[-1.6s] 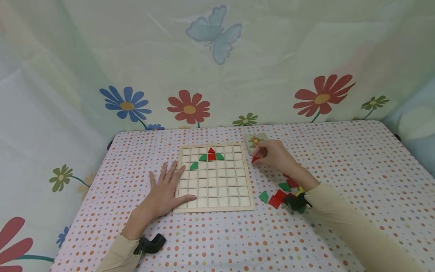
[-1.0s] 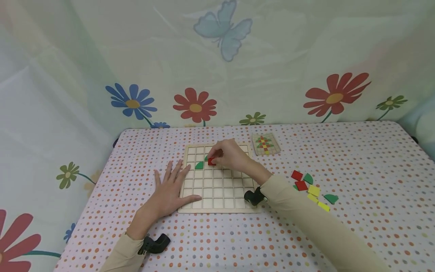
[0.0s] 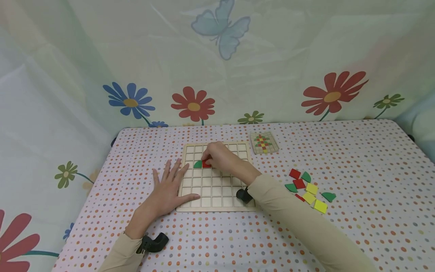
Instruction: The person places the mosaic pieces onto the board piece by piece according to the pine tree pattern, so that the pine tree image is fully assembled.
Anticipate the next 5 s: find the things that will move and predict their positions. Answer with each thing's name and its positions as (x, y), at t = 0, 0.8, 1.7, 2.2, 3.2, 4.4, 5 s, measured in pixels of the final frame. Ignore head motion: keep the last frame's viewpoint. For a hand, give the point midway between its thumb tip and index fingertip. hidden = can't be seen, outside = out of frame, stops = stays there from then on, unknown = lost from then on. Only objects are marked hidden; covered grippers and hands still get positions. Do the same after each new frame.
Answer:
yellow square tile: (312, 188) (312, 188) (312, 188) (312, 188) (312, 188) (221, 159) (216, 163)
right hand: (213, 162) (215, 163) (266, 188) (311, 192) (320, 190) (230, 157) (223, 161)

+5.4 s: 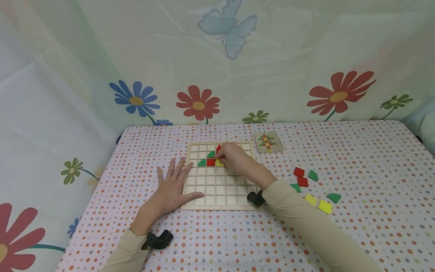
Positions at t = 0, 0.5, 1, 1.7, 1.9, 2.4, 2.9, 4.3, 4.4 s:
red square tile: (299, 172) (299, 172) (299, 172) (299, 172) (299, 171) (299, 171) (298, 169) (230, 161) (230, 161)
right hand: (226, 160) (227, 161) (229, 161) (270, 165) (292, 169) (306, 172) (307, 173) (239, 159) (238, 160)

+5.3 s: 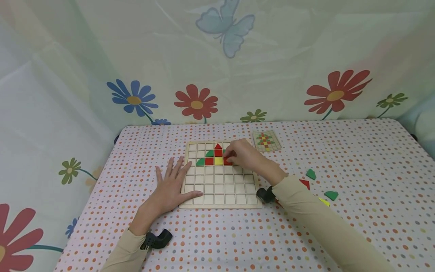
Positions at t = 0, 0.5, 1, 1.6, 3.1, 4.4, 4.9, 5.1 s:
green quarter-circle tile: (271, 196) (271, 196) (271, 196) (271, 196) (271, 193) (255, 169) (256, 172) (251, 173)
right hand: (235, 159) (234, 160) (236, 163) (267, 191) (277, 200) (259, 175) (260, 179) (256, 178)

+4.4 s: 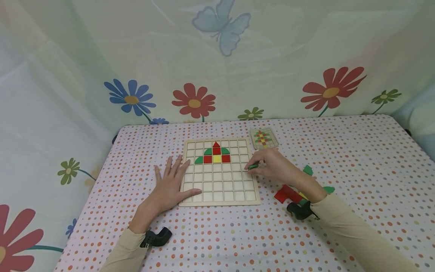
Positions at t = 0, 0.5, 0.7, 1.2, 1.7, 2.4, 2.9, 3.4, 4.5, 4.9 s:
green quarter-circle tile: (254, 166) (254, 169) (249, 170) (249, 169) (242, 161) (237, 156) (236, 159) stops
right hand: (257, 172) (258, 175) (254, 175) (255, 173) (251, 163) (245, 158) (242, 156) (243, 155) (266, 163) (295, 178)

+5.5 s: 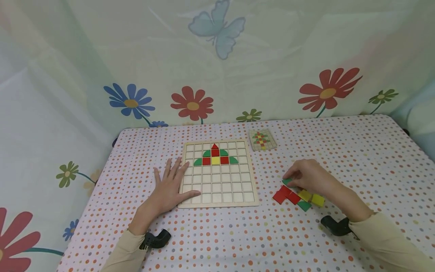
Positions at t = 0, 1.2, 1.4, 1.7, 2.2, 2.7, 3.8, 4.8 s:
green quarter-circle tile: (287, 182) (286, 181) (279, 175) (244, 171) (208, 168) stops
right hand: (296, 184) (294, 184) (285, 178) (252, 171) (218, 168) (215, 169) (217, 172) (285, 202)

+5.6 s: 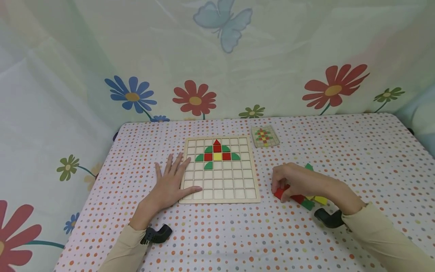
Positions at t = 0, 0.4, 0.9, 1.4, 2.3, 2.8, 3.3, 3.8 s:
red square tile: (279, 193) (272, 188) (232, 165) (218, 165) stops
right hand: (286, 200) (277, 192) (237, 172) (224, 162) (224, 164) (224, 164) (227, 165) (232, 167)

